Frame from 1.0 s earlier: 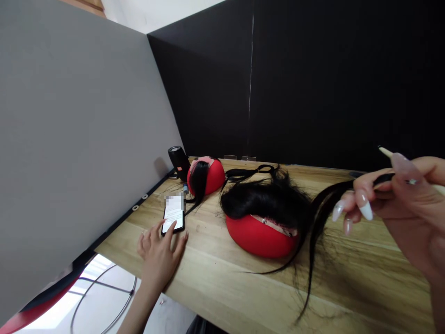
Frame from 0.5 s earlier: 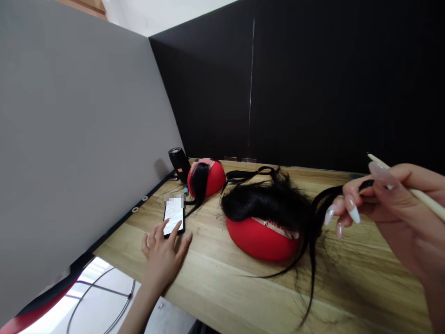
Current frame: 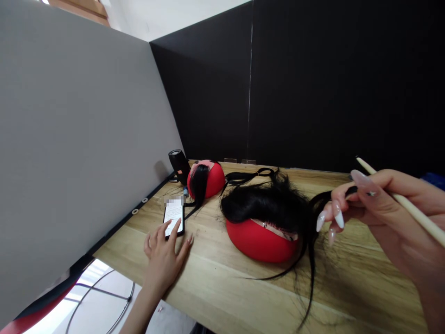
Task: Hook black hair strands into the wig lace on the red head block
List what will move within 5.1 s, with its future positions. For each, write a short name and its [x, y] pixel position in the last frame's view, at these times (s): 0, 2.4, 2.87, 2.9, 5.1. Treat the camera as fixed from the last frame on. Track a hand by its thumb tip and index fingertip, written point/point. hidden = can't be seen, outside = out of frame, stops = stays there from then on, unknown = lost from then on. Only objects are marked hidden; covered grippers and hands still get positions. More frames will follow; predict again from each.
cream-handled ventilating hook: [403, 202] [376, 251] [344, 237] [346, 239] [354, 178]
loose bundle of black hair: [321, 201] [306, 210] [297, 211] [298, 211] [319, 205]
left hand: [187, 238]/[181, 221] [322, 222]/[314, 175] [333, 228]/[332, 210] [331, 225]/[332, 209] [173, 240]/[163, 231]
right hand: [351, 188]/[348, 199] [323, 197]/[320, 197] [306, 197]/[299, 200] [305, 199]/[297, 201] [373, 171]/[375, 213]

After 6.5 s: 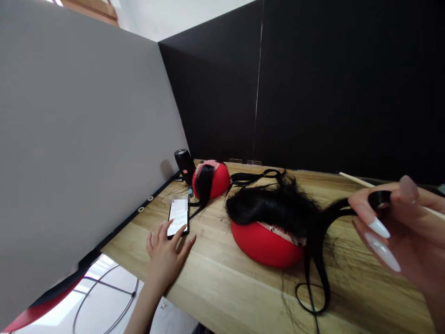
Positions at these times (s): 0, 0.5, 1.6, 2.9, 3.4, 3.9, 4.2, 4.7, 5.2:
cream-handled ventilating hook: [396, 195] [412, 202] [420, 235] hidden [406, 249] [411, 213] [432, 212] [366, 260] [357, 254]
loose bundle of black hair: [332, 212] [335, 211] [336, 220] [302, 234] [320, 233] [332, 222] [323, 216] [295, 225] [290, 226]
left hand: [189, 238]/[186, 227] [190, 238]/[186, 225] [348, 231]/[333, 224] [332, 192]/[315, 225] [330, 204]/[329, 214] [333, 199]/[338, 225] [323, 214]/[313, 227] [316, 220]/[314, 210] [306, 215]/[300, 216]
right hand: [387, 187]/[371, 222] [387, 186]/[366, 219] [340, 207]/[331, 210] unknown

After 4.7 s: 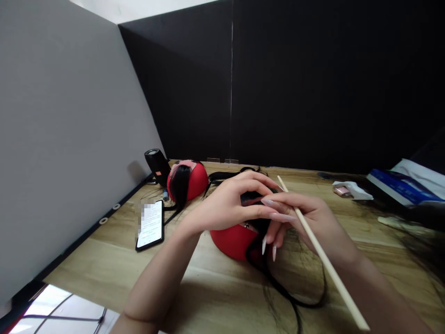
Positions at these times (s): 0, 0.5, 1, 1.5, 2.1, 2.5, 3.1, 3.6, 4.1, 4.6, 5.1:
cream-handled ventilating hook: [318, 249] [313, 243] [328, 245] [308, 229] [299, 242] [314, 229] [312, 229] [345, 202] [338, 195] [340, 197] [334, 200]
loose bundle of black hair: [263, 223] [259, 224] [246, 211] [242, 229] [243, 220] [247, 238] [266, 226] [293, 235] stops
left hand: [280, 216]/[279, 207] [272, 212]/[268, 213] [255, 165]/[249, 197] [267, 191]/[255, 212] [268, 183]/[250, 208] [277, 195]/[264, 214] [277, 190]/[285, 201] [254, 223]/[256, 223] [149, 258]/[137, 246] [150, 255]/[137, 244] [154, 235]/[143, 225]
right hand: [264, 207]/[252, 204] [264, 202]/[250, 199] [265, 205]/[262, 219] [272, 205]/[268, 190] [263, 208]/[257, 218] [274, 212]/[269, 191] [271, 199]/[266, 204] [312, 179]/[318, 197] [309, 178]/[310, 193] [311, 182]/[310, 198] [303, 184]/[299, 203]

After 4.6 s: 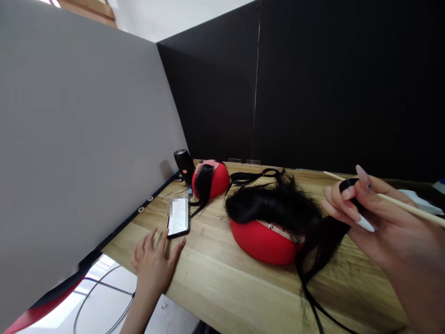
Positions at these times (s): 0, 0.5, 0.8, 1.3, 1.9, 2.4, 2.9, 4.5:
cream-handled ventilating hook: [389, 199] [382, 203] [368, 203] [370, 204] [381, 262] [419, 226] [389, 250] [387, 247]
loose bundle of black hair: [330, 234] [327, 234] [318, 232] [317, 231] [304, 235] [325, 220] [311, 210] [292, 218]
left hand: [179, 243]/[168, 232] [182, 226]/[172, 216] [180, 220]/[173, 211] [181, 219]/[174, 210] [339, 235]/[320, 217] [338, 173]/[359, 203] [325, 167]/[310, 199] [318, 163]/[307, 198]
right hand: [352, 182]/[350, 200] [341, 184]/[336, 204] [329, 186]/[325, 207] [328, 185]/[324, 206] [310, 213]/[300, 217] [341, 198]/[322, 213] [328, 210]/[339, 227] [333, 211]/[310, 188]

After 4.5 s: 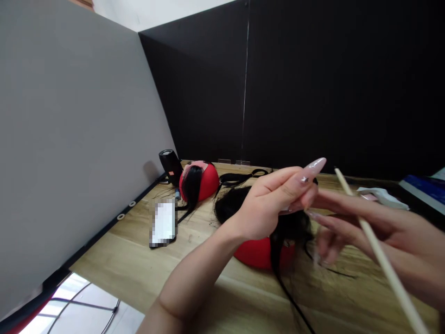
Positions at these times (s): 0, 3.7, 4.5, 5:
cream-handled ventilating hook: [381, 257] [443, 253] [398, 256] [399, 260]
loose bundle of black hair: [285, 227] [299, 196] [277, 203] [263, 203]
left hand: [314, 169]/[302, 207] [311, 171]/[278, 211] [302, 162]/[281, 198] [279, 154]/[262, 187]
right hand: [326, 218]/[301, 193] [351, 218]/[339, 232] [330, 206]/[310, 205] unknown

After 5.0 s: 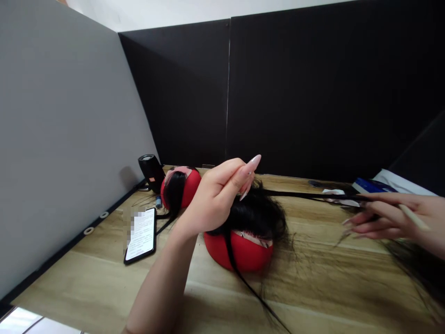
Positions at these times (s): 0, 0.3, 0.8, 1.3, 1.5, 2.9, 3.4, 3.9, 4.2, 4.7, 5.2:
cream-handled ventilating hook: [347, 250] [346, 253] [345, 257] [342, 201] [342, 189] [347, 249] [345, 233] [343, 218] [341, 213] [338, 215] [345, 235]
loose bundle of black hair: [240, 209] [233, 217] [295, 239] [315, 229] [321, 226] [310, 248] [304, 245] [297, 243] [298, 241] [299, 238] [303, 234]
left hand: [253, 163]/[240, 193] [263, 176]/[249, 205] [294, 208]/[293, 225] [284, 216]/[281, 205] [235, 229]/[234, 208] [156, 255]/[142, 226] [147, 260]/[134, 234] [136, 270]/[129, 255] [137, 265]/[128, 249] [144, 243]/[135, 230] [168, 232]/[164, 210]

